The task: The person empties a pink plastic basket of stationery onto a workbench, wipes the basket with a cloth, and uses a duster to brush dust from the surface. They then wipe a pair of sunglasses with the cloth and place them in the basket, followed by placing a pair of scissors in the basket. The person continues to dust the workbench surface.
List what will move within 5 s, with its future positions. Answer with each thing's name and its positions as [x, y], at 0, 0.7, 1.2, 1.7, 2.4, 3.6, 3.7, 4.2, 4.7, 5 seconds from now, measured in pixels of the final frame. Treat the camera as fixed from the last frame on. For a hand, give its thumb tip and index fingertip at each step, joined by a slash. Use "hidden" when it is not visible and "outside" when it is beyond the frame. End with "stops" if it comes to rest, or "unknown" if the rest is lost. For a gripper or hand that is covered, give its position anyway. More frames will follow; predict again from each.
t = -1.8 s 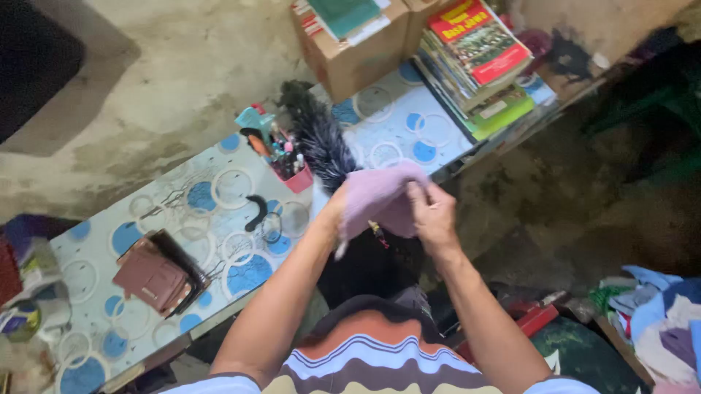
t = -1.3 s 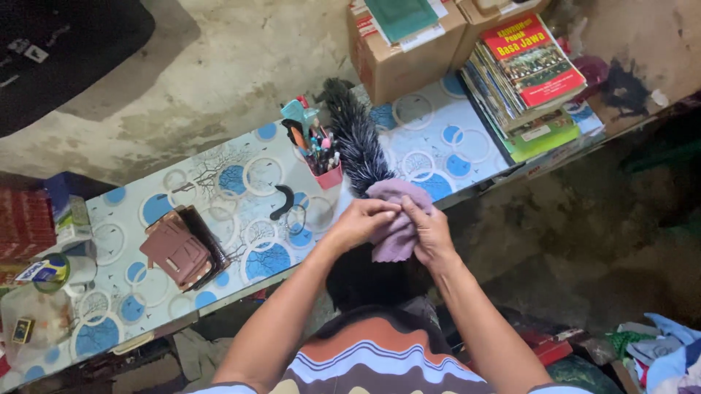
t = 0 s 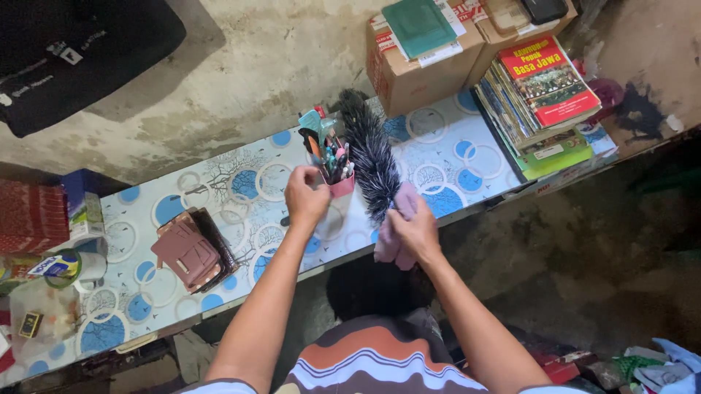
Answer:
light purple cloth: [394, 228] [367, 231] [346, 233] [346, 247] [346, 249] [329, 273] [327, 277] [313, 289] [310, 289] [320, 251]
pink plastic basket: [340, 181] [330, 177] [314, 202] [302, 228] [304, 225] [290, 240] [286, 246] [266, 264] [254, 261] [253, 256]
black sunglasses: hidden hidden hidden [265, 181] [272, 184] [284, 198] [284, 203] [287, 204] [278, 185] [278, 185]
black-handled scissors: hidden hidden [341, 180] [324, 192] [324, 192] [341, 169] [342, 170] [347, 162] stops
bunch of pens, combs and stationery: [325, 147] [321, 147] [311, 166] [297, 186] [298, 186] [318, 188] [318, 190] [318, 200] [314, 220] [314, 220]
left hand: [322, 182]/[317, 172] [306, 179]/[301, 146] [290, 183]/[283, 159] [286, 206]/[291, 200] [288, 202]/[291, 198] [277, 216]/[287, 225] [273, 220]/[282, 230] [258, 235]/[263, 244] [246, 234]/[241, 232] [246, 240]/[237, 240]
right hand: [394, 211]/[409, 193] [317, 188]/[348, 163] [329, 203]/[339, 180] [323, 216]/[320, 205] [325, 208]/[324, 205] [317, 221]/[311, 235] [314, 225]/[305, 239] [298, 239]/[282, 255] [290, 241]/[278, 258] [305, 260]/[306, 245]

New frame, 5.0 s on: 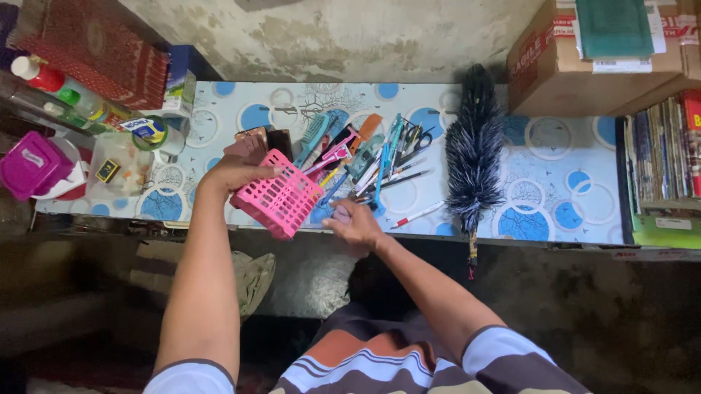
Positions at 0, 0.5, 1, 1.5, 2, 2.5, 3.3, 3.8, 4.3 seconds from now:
light purple cloth: [344, 218] [397, 250] [370, 237] [433, 222] [545, 245] [434, 190] [485, 191] [440, 184] [437, 251]
pink plastic basket: [278, 195] [264, 187] [279, 161] [373, 143] [467, 154] [401, 176] [391, 158] [450, 166] [454, 149]
white marker with red tip: [419, 214] [413, 216] [402, 191] stops
left hand: [278, 175]/[271, 171] [260, 169]/[259, 147] [272, 157]/[272, 131] [334, 169]/[346, 111] [421, 171]/[452, 112] [372, 186]/[403, 150] [353, 177]/[371, 125] [409, 179]/[447, 132] [424, 127]/[449, 113]
right hand: [326, 221]/[333, 206] [396, 217]/[412, 217] [369, 205]/[387, 194] [462, 205]/[454, 199] [577, 243]/[588, 216] [438, 188]/[432, 168] [495, 177]/[502, 158] [442, 213]/[447, 191] [456, 208]/[445, 200]

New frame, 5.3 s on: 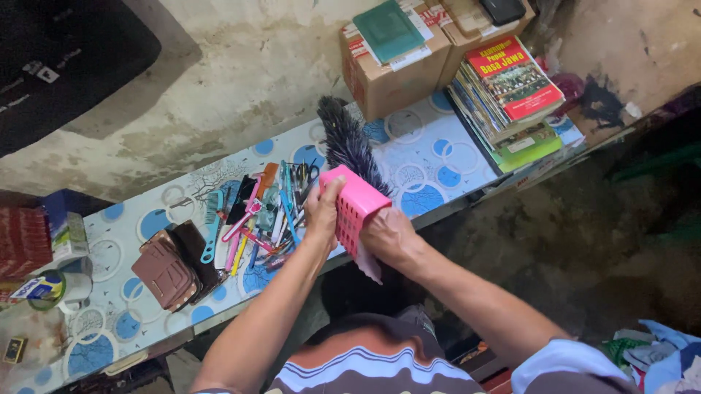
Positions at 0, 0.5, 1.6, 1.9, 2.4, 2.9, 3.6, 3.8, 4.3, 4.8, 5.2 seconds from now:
light purple cloth: [369, 258] [388, 257] [403, 273] [422, 277] [453, 284] [524, 292] [436, 284] [448, 268] [397, 267] [382, 212] [401, 250]
pink plastic basket: [354, 208] [287, 184] [254, 144] [265, 147] [227, 151] [259, 191] [289, 233] [281, 241] [327, 207] [319, 200] [247, 174]
black and grey feather duster: [350, 148] [355, 169] [317, 197] [332, 185] [345, 209] [470, 180] [372, 170] [341, 222] [363, 127] [338, 86] [357, 112]
left hand: [337, 179]/[338, 182] [240, 169]/[264, 161] [220, 138]/[228, 132] [238, 128]/[232, 131] [176, 150]/[199, 135] [228, 181]/[247, 164] [249, 223]/[274, 199] [246, 226]/[263, 211] [279, 209]/[308, 192] [283, 205]/[289, 178] [216, 190]/[244, 173]
right hand: [369, 235]/[364, 230] [384, 228]/[399, 222] [393, 243]/[387, 238] [390, 237]/[380, 224] [441, 266]/[436, 251] [515, 265]/[508, 257] [425, 258]/[423, 250] [439, 261]/[436, 252] [397, 248]/[387, 228] [363, 174]/[358, 162] [380, 219]/[384, 215]

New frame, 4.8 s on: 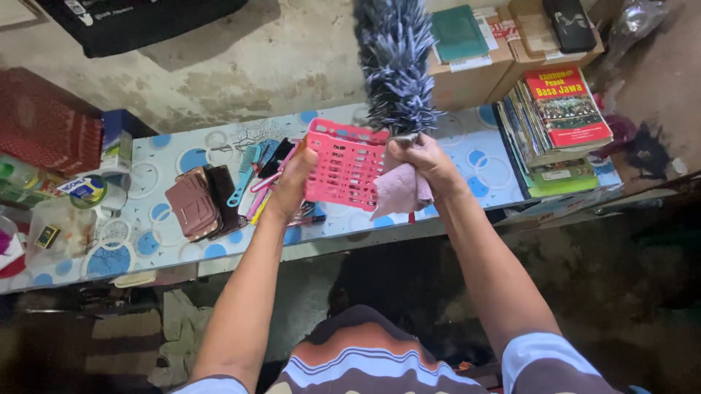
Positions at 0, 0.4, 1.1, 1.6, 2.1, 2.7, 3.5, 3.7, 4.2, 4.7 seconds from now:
light purple cloth: [401, 189] [408, 237] [379, 249] [415, 218] [474, 223] [495, 165] [427, 284] [447, 309] [417, 271] [442, 371]
pink plastic basket: [345, 165] [289, 130] [294, 100] [362, 137] [439, 189] [500, 132] [506, 129] stops
black and grey feather duster: [394, 60] [404, 94] [344, 160] [351, 153] [351, 153] [351, 153] [405, 156] [466, 193] [404, 161] [502, 262]
left hand: [314, 153]/[325, 135] [256, 133]/[284, 125] [299, 124]/[270, 108] [352, 152]/[331, 124] [423, 184]/[430, 150] [425, 170]/[423, 157] [348, 155]/[345, 148] [355, 188]/[350, 173] [353, 210]/[356, 193] [361, 186]/[355, 176]
right hand: [393, 147]/[392, 138] [396, 202]/[401, 200] [373, 218]/[379, 211] [411, 188]/[424, 184] [475, 196]/[478, 189] [510, 133]/[519, 135] [433, 250]/[434, 234] [453, 279]/[460, 264] [417, 240]/[420, 232] [461, 348]/[476, 340]

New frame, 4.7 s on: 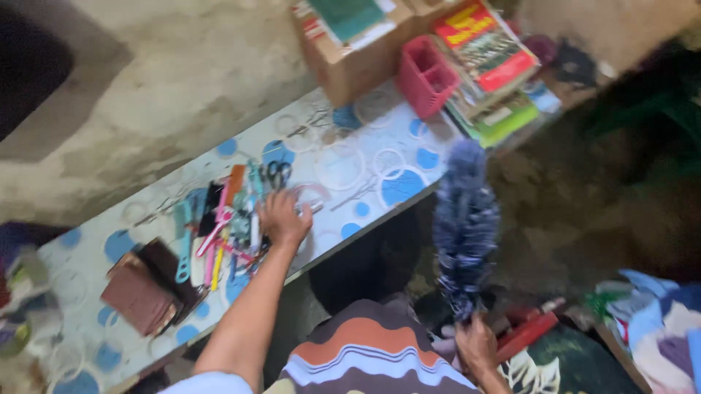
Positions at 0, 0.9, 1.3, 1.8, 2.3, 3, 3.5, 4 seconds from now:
light purple cloth: [449, 346] [387, 230] [343, 204] [294, 214] [323, 232] [279, 190] [318, 200] [337, 201]
black and grey feather duster: [467, 228] [319, 138] [292, 141] [286, 131] stops
black sunglasses: [208, 208] [208, 208] [208, 208] [208, 208] [191, 202] [218, 176] [299, 180] [308, 178]
left hand: [304, 205]/[293, 196] [284, 173]/[288, 169] [250, 200]/[248, 194] [168, 247]/[160, 243] [187, 218]/[178, 220] [208, 198]/[204, 204] [295, 188]/[294, 187] [292, 181]/[305, 166]
right hand: [459, 317]/[469, 303] [372, 200]/[378, 187] [333, 177]/[339, 159] [299, 196]/[288, 192] [325, 221]/[326, 219] [287, 187]/[282, 178] [307, 186]/[310, 170] [323, 186]/[317, 177]

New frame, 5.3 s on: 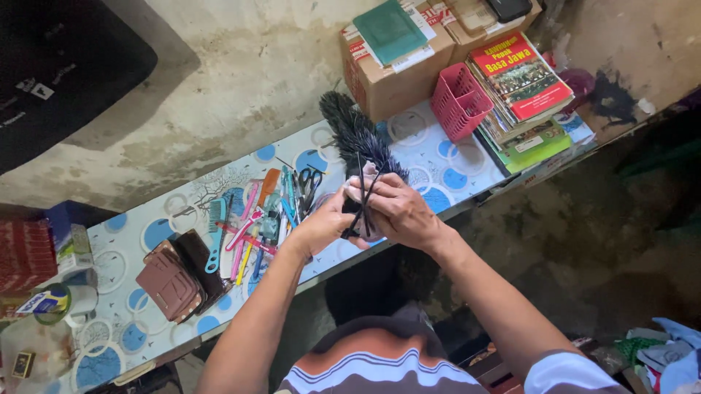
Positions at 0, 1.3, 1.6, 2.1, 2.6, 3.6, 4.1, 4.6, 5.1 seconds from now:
light purple cloth: [368, 197] [370, 197] [378, 172] [384, 167] [373, 195] [395, 215] [382, 197] [369, 201] [372, 170]
black sunglasses: [358, 206] [359, 209] [368, 217] [363, 191] [357, 189] stops
left hand: [359, 218]/[366, 180] [360, 223]/[364, 174] [367, 230]/[380, 195] [344, 168]/[377, 201] [341, 163]/[371, 192] [335, 153]/[372, 164] [344, 155]/[377, 175] stops
right hand: [372, 207]/[351, 189] [377, 197]/[362, 180] [391, 193]/[378, 179] [391, 180]/[389, 171] [380, 184]/[370, 165] [382, 216]/[373, 207] [381, 182]/[363, 169] [371, 182]/[365, 179] [382, 165]/[381, 156]

